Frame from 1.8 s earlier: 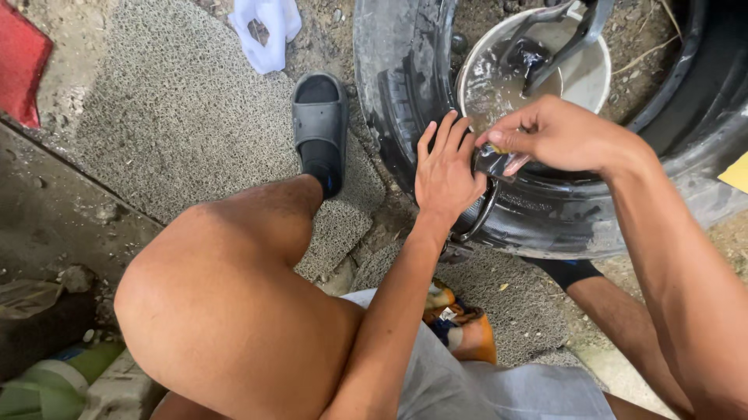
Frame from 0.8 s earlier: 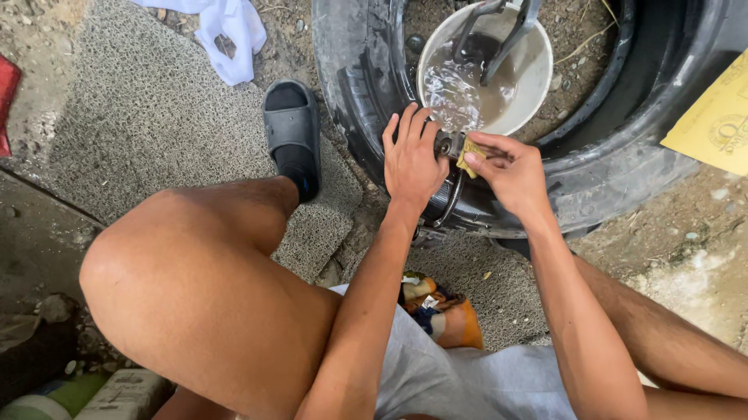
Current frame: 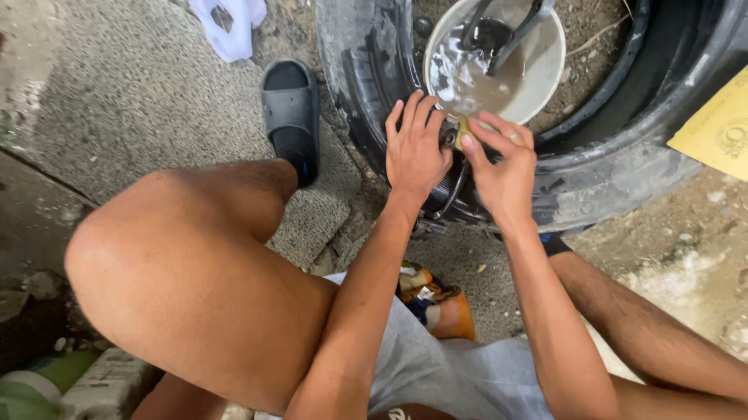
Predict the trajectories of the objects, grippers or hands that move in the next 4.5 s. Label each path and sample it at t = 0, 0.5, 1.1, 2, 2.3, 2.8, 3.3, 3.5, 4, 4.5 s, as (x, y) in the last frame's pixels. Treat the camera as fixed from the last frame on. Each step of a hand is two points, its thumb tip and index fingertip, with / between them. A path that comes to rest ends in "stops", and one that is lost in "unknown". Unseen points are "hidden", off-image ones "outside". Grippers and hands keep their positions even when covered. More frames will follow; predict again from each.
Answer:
small folded piece of sandpaper: (464, 132) (462, 141) (449, 131) (464, 140) (466, 144) (466, 185) (425, 228) (427, 228) (433, 229) (427, 226)
right hand: (465, 143)/(471, 127) (460, 148)/(468, 137) (451, 147)/(461, 138) (468, 138)/(475, 134) (471, 137)/(474, 138) (473, 184)/(480, 181) (417, 244)/(433, 218) (418, 242)/(430, 220) (425, 245)/(436, 214) (418, 240)/(427, 219)

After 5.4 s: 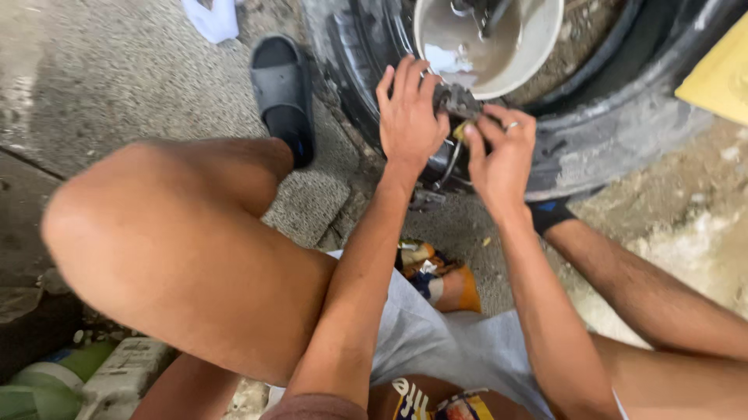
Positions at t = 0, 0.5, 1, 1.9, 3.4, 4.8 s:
dark metal bracket: (444, 146) (440, 144) (446, 142) (444, 150) (429, 153) (434, 143)
small folded piece of sandpaper: (464, 131) (458, 144) (447, 165) (448, 181) (501, 143) (485, 136)
left hand: (436, 109)/(435, 79) (434, 106)/(433, 76) (437, 106)/(436, 75) (432, 113)/(435, 80) (426, 113)/(426, 91) (421, 120)/(420, 78)
right hand: (470, 132)/(474, 122) (449, 161)/(454, 145) (444, 180)/(445, 170) (455, 175)/(454, 162) (501, 150)/(505, 132) (475, 135)/(477, 123)

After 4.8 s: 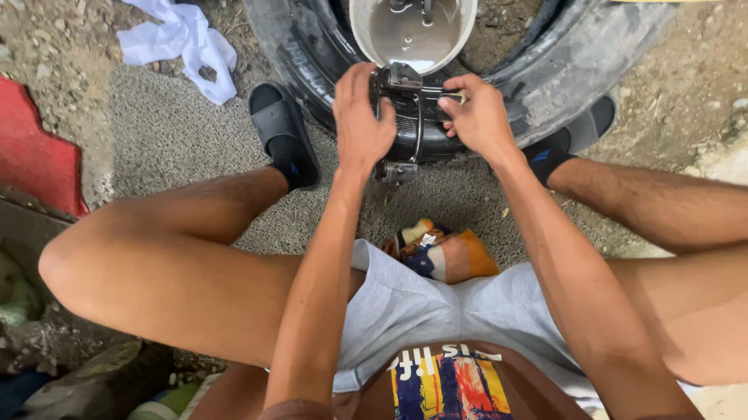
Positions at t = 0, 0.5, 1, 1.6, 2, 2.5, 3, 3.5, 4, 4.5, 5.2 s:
dark metal bracket: (403, 119) (397, 112) (384, 86) (393, 95) (395, 96) (403, 96) stops
small folded piece of sandpaper: (453, 99) (440, 103) (445, 96) (432, 98) (445, 110) (435, 151) (433, 148) (432, 141) (429, 142) (436, 137) (427, 122)
left hand: (385, 102)/(370, 65) (417, 165)/(367, 112) (389, 133)/(361, 91) (391, 139)/(382, 144) (388, 130)/(385, 141) (397, 132)/(398, 145) (395, 131)/(397, 145) (401, 132)/(404, 145) (399, 133)/(403, 146) stops
right hand: (443, 101)/(444, 90) (430, 104)/(433, 99) (428, 93)/(429, 92) (417, 93)/(426, 94) (423, 110)/(427, 106) (423, 148)/(433, 145) (423, 146)/(434, 145) (415, 140)/(429, 150) (411, 141)/(420, 150) (420, 135)/(422, 145) (429, 109)/(438, 129)

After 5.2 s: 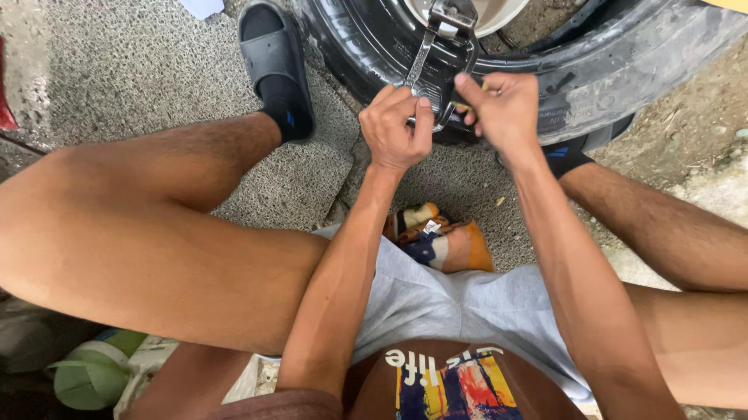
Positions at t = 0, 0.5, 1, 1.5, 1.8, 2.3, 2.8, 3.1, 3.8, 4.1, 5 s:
dark metal bracket: (444, 58) (445, 58) (443, 61) (443, 61) (443, 60) (438, 62) (428, 44) (457, 79) (459, 73) (442, 79) (449, 83)
small folded piece of sandpaper: (453, 93) (467, 103) (465, 108) (466, 107) (484, 85) (467, 110) (456, 67) (462, 103) (530, 67) (477, 70) (494, 55)
left hand: (424, 98)/(420, 117) (420, 94)/(416, 113) (423, 92)/(420, 110) (428, 97)/(422, 113) (425, 96)/(420, 112) (403, 78)/(400, 101) (394, 65)/(400, 86) (408, 56)/(411, 86) (427, 52)/(424, 69) (384, 61)/(358, 55) (392, 59)/(396, 45)
right hand: (460, 78)/(462, 103) (450, 98)/(458, 110) (452, 112)/(469, 122) (458, 109)/(473, 118) (458, 98)/(481, 111) (454, 115)/(456, 118) (446, 65)/(428, 72) (449, 101)/(438, 100) (514, 62)/(509, 63) (469, 67)/(474, 63) (482, 45)/(486, 49)

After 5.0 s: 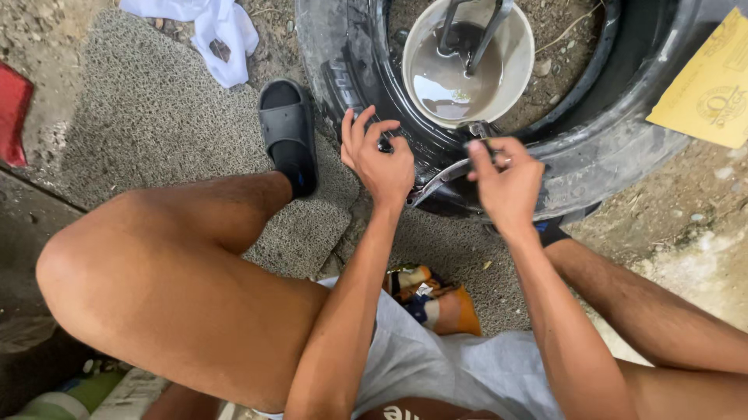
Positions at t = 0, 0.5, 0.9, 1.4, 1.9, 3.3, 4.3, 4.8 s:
dark metal bracket: (442, 166) (445, 162) (447, 163) (448, 165) (448, 163) (455, 173) (459, 167) (459, 167)
small folded piece of sandpaper: (482, 149) (496, 136) (493, 111) (487, 125) (492, 103) (413, 161) (452, 94) (428, 150)
left hand: (394, 141)/(398, 131) (392, 138)/(398, 129) (394, 136)/(400, 131) (395, 138)/(402, 133) (396, 136)/(402, 131) (411, 153)/(411, 156) (411, 174)/(416, 166) (411, 170)/(417, 156)
right hand: (472, 141)/(474, 143) (491, 129)/(503, 121) (474, 113)/(482, 113) (474, 123)/(482, 121) (475, 104)/(482, 103) (395, 149)/(400, 168) (427, 89)/(430, 103) (417, 137)/(416, 155)

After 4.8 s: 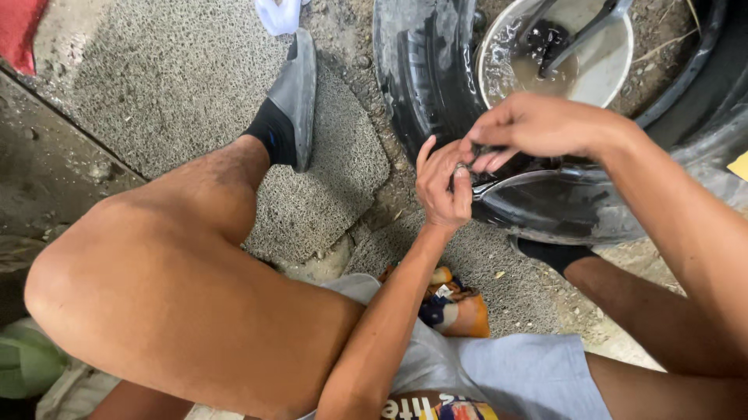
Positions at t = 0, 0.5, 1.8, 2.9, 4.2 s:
dark metal bracket: (514, 175) (517, 170) (518, 170) (520, 168) (507, 161)
small folded piece of sandpaper: (482, 149) hidden hidden hidden (597, 101)
left hand: (461, 167)/(469, 153) (463, 170)/(470, 160) (462, 168)/(467, 161) (466, 169)/(470, 164) (460, 143)/(467, 140)
right hand: (475, 133)/(466, 152) (502, 95)/(500, 94) (510, 96)/(510, 108) (520, 91)/(518, 95) (583, 103)/(587, 88)

